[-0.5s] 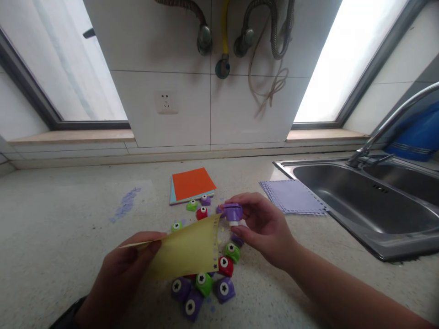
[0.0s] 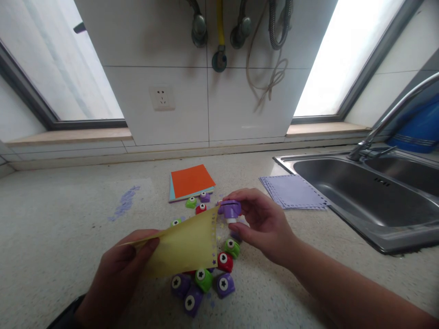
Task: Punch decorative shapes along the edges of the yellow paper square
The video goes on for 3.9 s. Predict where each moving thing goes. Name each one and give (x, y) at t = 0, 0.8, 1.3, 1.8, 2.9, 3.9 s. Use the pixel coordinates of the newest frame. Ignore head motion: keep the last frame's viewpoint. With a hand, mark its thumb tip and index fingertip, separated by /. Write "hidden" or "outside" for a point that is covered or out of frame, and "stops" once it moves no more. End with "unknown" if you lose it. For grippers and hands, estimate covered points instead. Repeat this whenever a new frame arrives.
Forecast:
yellow paper square: (181, 247) (181, 247) (175, 246) (179, 252) (178, 255) (179, 257)
purple craft punch: (230, 210) (228, 210) (232, 209) (222, 214) (218, 224) (218, 226)
left hand: (160, 237)/(161, 237) (160, 240)/(162, 240) (157, 239)/(161, 234) (163, 237)/(171, 233) (160, 241)/(169, 237) (165, 242)/(170, 241)
right hand: (229, 230)/(232, 200) (226, 229)/(228, 202) (234, 223)/(231, 201) (220, 216)/(216, 212) (216, 226)/(219, 229) (216, 228)/(222, 230)

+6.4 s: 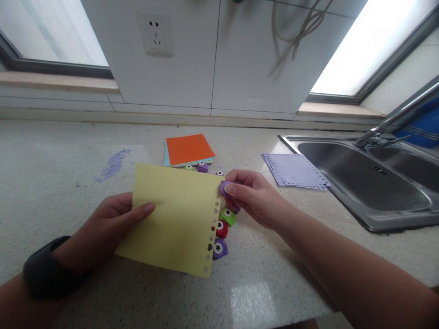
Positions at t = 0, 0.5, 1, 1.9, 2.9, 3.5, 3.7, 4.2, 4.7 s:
yellow paper square: (173, 218) (173, 215) (173, 216) (168, 204) (170, 209) (173, 220) stops
purple craft punch: (226, 188) (227, 183) (225, 189) (220, 201) stops
red craft punch: hidden (239, 181) (237, 181) (235, 181) (241, 162) (235, 170) (234, 174) (233, 177) (229, 179)
left hand: (157, 205)/(164, 201) (157, 204)/(165, 200) (155, 207)/(166, 201) (151, 200)/(159, 190) (154, 202)/(164, 193) (155, 206)/(165, 199) (153, 207)/(163, 201) stops
right hand: (222, 186)/(225, 189) (222, 184)/(221, 182) (215, 197)/(216, 199) (237, 169)/(231, 164) (241, 158)/(239, 158) (241, 169)/(233, 166) (239, 173)/(232, 170) (236, 176)/(232, 172) (230, 179)/(227, 177)

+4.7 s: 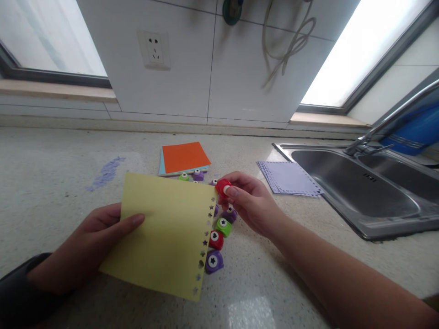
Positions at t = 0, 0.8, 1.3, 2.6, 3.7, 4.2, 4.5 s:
red craft punch: (224, 188) (220, 189) (221, 190) (217, 203) (218, 198) stops
right hand: (224, 188)/(222, 187) (218, 189)/(214, 188) (217, 193)/(216, 188) (212, 206)/(212, 202) (215, 197)/(210, 197) (215, 200)/(210, 196) (215, 200)/(210, 197)

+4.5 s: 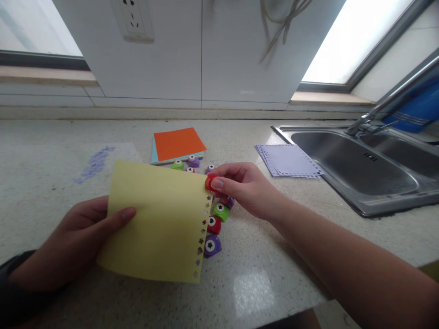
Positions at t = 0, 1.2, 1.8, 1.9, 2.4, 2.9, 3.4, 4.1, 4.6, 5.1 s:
yellow paper square: (156, 221) (156, 220) (156, 220) (156, 220) (156, 220) (158, 222) (157, 232) (158, 235) (159, 229) (161, 226)
red craft punch: (213, 183) (213, 183) (212, 183) (212, 183) (212, 184) (214, 187) (218, 190) (221, 197) (222, 183) (218, 184)
left hand: (135, 213)/(140, 200) (135, 212)/(140, 201) (134, 213)/(139, 201) (134, 213)/(139, 202) (136, 213)/(139, 202) (137, 212)/(143, 202) (140, 214)/(150, 205) (143, 208)/(150, 208) (141, 209)/(150, 206) (140, 210)/(149, 208)
right hand: (208, 184)/(205, 181) (207, 184)/(205, 182) (207, 183)/(205, 183) (207, 183)/(205, 183) (207, 184)/(205, 182) (206, 195)/(207, 183) (207, 210)/(216, 189) (210, 220)/(221, 193) (215, 185)/(217, 180) (211, 191)/(212, 181)

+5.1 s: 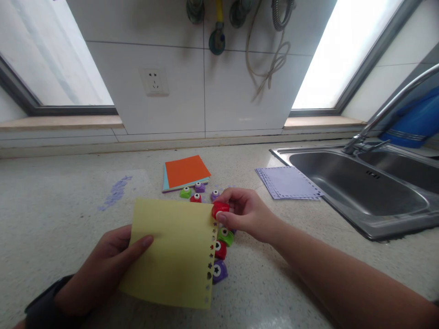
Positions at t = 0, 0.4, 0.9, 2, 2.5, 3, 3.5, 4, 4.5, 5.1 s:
yellow paper square: (171, 251) (168, 246) (170, 258) (170, 261) (169, 262) (168, 265) (169, 266) (168, 270) (168, 270) (170, 260)
red craft punch: (220, 211) (220, 213) (216, 206) (214, 210) (214, 210) (213, 213) (216, 215) (216, 217) (215, 219) (216, 210)
right hand: (214, 218)/(215, 208) (214, 234)/(210, 205) (213, 208)/(207, 204) (211, 210)/(207, 210) (211, 212)/(209, 209) (206, 220)/(209, 212) (208, 224)/(211, 211) (208, 229)/(213, 214) (208, 230)/(214, 215) (212, 211)/(213, 209)

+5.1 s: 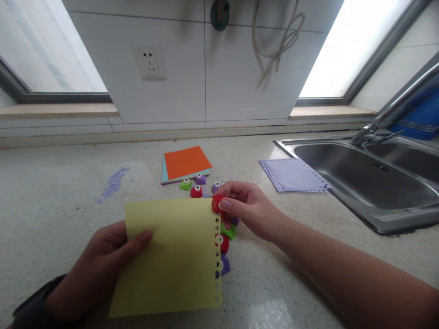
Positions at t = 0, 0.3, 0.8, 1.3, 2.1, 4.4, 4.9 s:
yellow paper square: (170, 254) (171, 255) (172, 252) (172, 252) (167, 241) hidden hidden
red craft punch: (219, 203) (219, 203) (218, 202) (218, 200) (222, 212) hidden outside
left hand: (155, 231)/(160, 231) (155, 231)/(161, 231) (157, 230)/(160, 230) (158, 231)/(161, 229) (144, 231)/(154, 223) unknown
right hand: (215, 204)/(215, 201) (216, 202)/(213, 204) (216, 202)/(212, 197) (215, 201)/(211, 196) (222, 241)/(217, 203) unknown

